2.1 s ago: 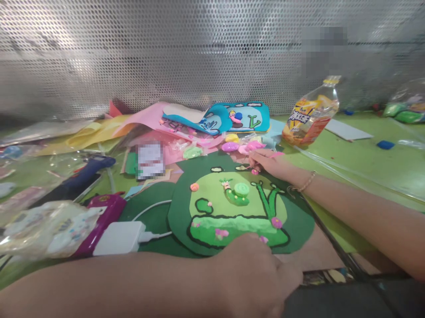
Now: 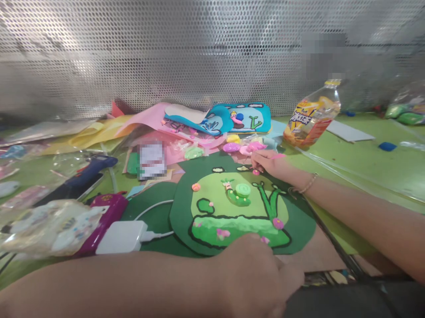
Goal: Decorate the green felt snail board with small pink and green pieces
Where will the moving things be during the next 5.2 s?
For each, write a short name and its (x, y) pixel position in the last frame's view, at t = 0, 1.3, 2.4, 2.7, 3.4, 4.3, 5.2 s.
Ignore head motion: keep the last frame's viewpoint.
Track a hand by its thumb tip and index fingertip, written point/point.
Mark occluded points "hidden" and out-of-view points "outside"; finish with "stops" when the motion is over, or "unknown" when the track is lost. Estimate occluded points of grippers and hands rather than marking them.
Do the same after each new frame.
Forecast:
thin pink sculpting tool: (269, 158) (270, 158) (269, 158) (269, 160) (256, 149) (262, 154) (261, 160)
right hand: (250, 155)/(257, 167) (249, 156)/(257, 169) (248, 155)/(257, 168) (249, 159)/(253, 163) (255, 148)/(249, 156) (251, 152)/(250, 162) (247, 163)/(248, 167)

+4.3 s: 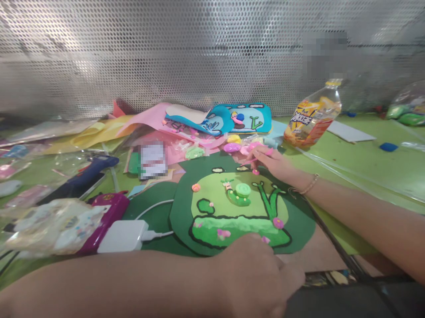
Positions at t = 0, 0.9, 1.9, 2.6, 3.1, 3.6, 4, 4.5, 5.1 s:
thin pink sculpting tool: (263, 154) (261, 160) (261, 163) stops
right hand: (251, 152)/(250, 162) (248, 163)/(249, 167) (247, 166)/(246, 170) stops

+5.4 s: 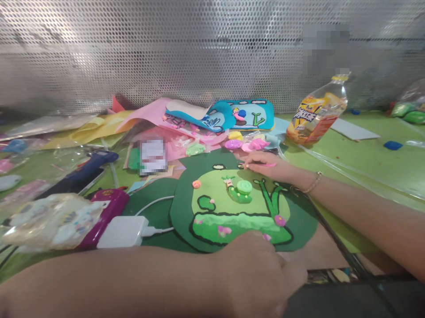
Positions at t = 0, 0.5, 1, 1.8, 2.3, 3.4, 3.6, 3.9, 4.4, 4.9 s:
thin pink sculpting tool: (262, 163) (261, 164) (261, 164) (261, 165) (261, 165) (265, 153) stops
right hand: (248, 167)/(245, 171) (247, 169)/(244, 173) (247, 168)/(245, 173) (247, 170)/(245, 174) (247, 169)/(245, 174) (249, 155)/(251, 160) (249, 155)/(250, 162) stops

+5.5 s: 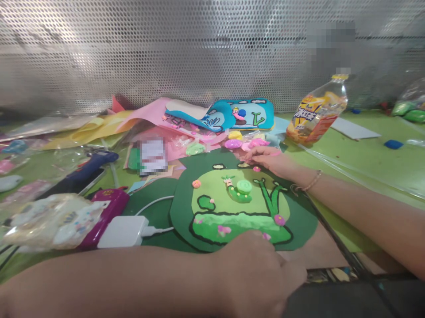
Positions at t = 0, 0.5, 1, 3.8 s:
thin pink sculpting tool: (263, 155) (261, 150) (254, 154) hidden
right hand: (248, 159)/(247, 160) (250, 155)/(246, 156) (251, 154)/(243, 153) unknown

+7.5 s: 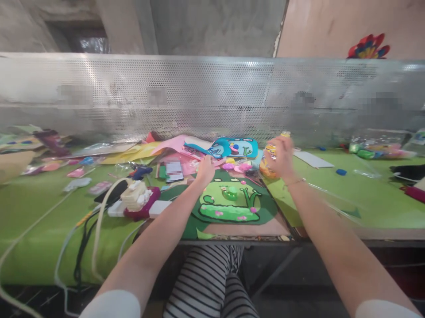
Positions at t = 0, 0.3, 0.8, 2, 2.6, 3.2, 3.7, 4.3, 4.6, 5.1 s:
left hand: (210, 164)/(214, 160) (215, 168)/(218, 167) (216, 167)/(217, 169) (214, 171)/(215, 173) (218, 173)/(216, 177) (212, 179)/(218, 176) (211, 181)/(219, 180) stops
right hand: (264, 152)/(268, 146) (248, 173)/(251, 176) (251, 178)/(247, 177) (251, 179)/(248, 178) (250, 175)/(246, 177) (250, 175)/(242, 171) (245, 178)/(240, 178) (243, 181)/(238, 180) stops

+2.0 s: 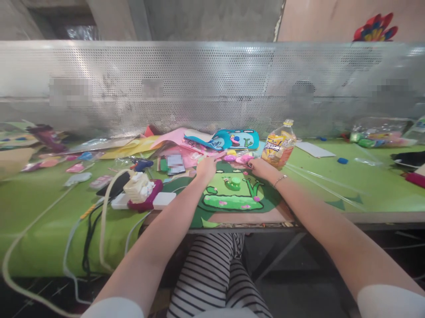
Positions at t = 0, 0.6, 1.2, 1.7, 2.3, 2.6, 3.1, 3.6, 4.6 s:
left hand: (215, 163)/(216, 165) (220, 164)/(217, 169) (213, 170)/(219, 168) (212, 173)/(220, 171) stops
right hand: (252, 169)/(250, 169) (252, 166)/(248, 168) (252, 166)/(243, 162) (246, 169)/(241, 170) stops

